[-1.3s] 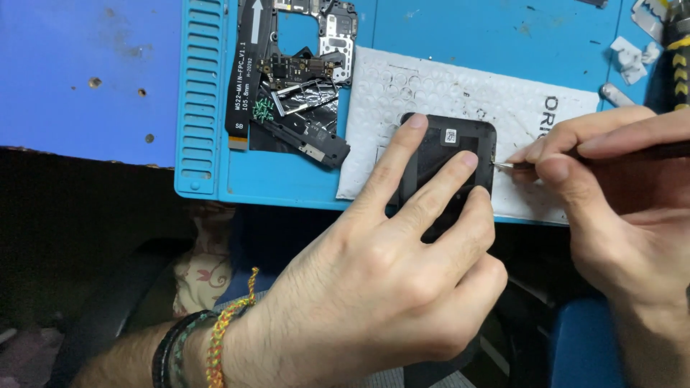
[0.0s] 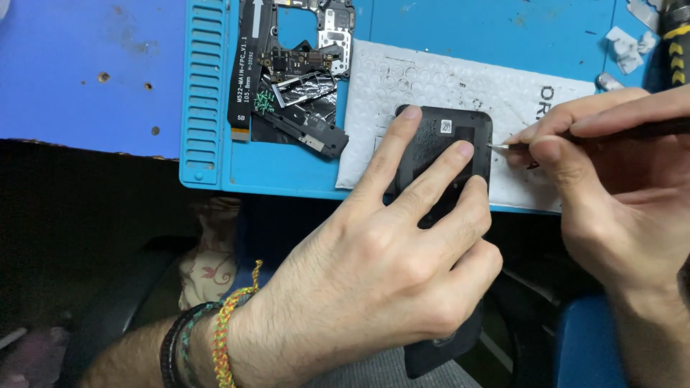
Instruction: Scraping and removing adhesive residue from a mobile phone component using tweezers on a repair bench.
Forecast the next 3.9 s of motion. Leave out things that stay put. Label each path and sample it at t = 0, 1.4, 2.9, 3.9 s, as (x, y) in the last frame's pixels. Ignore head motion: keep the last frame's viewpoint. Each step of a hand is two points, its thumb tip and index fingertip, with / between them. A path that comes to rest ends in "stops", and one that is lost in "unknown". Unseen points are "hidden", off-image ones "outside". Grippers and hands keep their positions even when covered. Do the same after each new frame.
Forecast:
metal tweezers: (598, 135) (596, 130) (617, 123) (634, 124)
left hand: (469, 230)/(448, 256) (469, 227)/(447, 256) (473, 225)/(450, 256) (470, 233)/(465, 242)
right hand: (533, 125)/(574, 132) (542, 119)/(587, 121) (540, 116)/(563, 132) (590, 110)/(638, 109)

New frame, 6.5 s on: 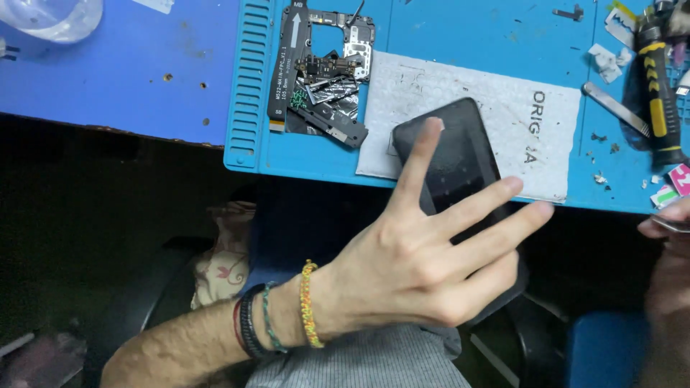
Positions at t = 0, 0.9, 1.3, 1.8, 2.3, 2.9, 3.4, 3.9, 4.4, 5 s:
black phone back cover: (461, 211) (419, 213) (407, 199) (406, 201) (405, 206) (405, 212) stops
metal tweezers: (677, 226) (579, 116) (561, 126) (558, 131) (559, 131) (562, 131) stops
left hand: (520, 246)/(497, 259) (448, 222)/(444, 224) (434, 217)/(431, 226) (431, 215)/(428, 227) (432, 218)/(423, 230) (431, 218)/(423, 230) (434, 222)/(426, 230) stops
right hand: (655, 262)/(655, 223) (521, 119)/(564, 106) (519, 123)/(552, 115) (524, 128)/(553, 116) (521, 128)/(553, 118) (523, 126)/(556, 116) (520, 124)/(556, 110) (520, 127)/(554, 115) (520, 121)/(543, 122) (522, 126)/(552, 117)

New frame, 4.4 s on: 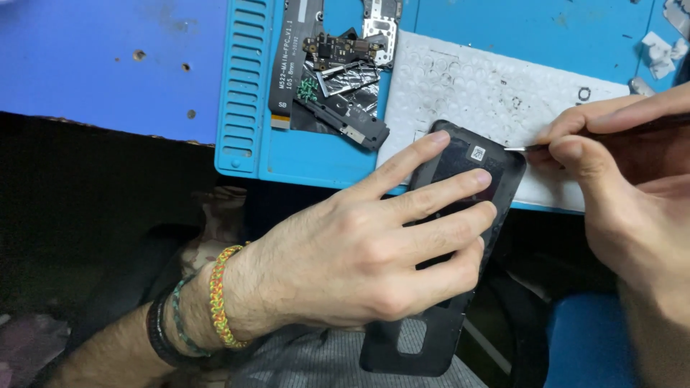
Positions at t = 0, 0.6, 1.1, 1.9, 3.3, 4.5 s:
black phone back cover: (444, 248) (446, 247) (446, 249) (445, 250) (575, 164) (614, 165)
metal tweezers: (608, 134) (608, 136) (611, 134) (609, 135) outside outside
left hand: (462, 249)/(456, 253) (463, 251)/(459, 252) (462, 251)/(459, 252) (454, 252)/(462, 252) (610, 298)/(537, 110) outside
right hand: (556, 121)/(584, 124) (558, 127)/(595, 118) (559, 122)/(587, 123) (557, 122)/(576, 132) outside outside

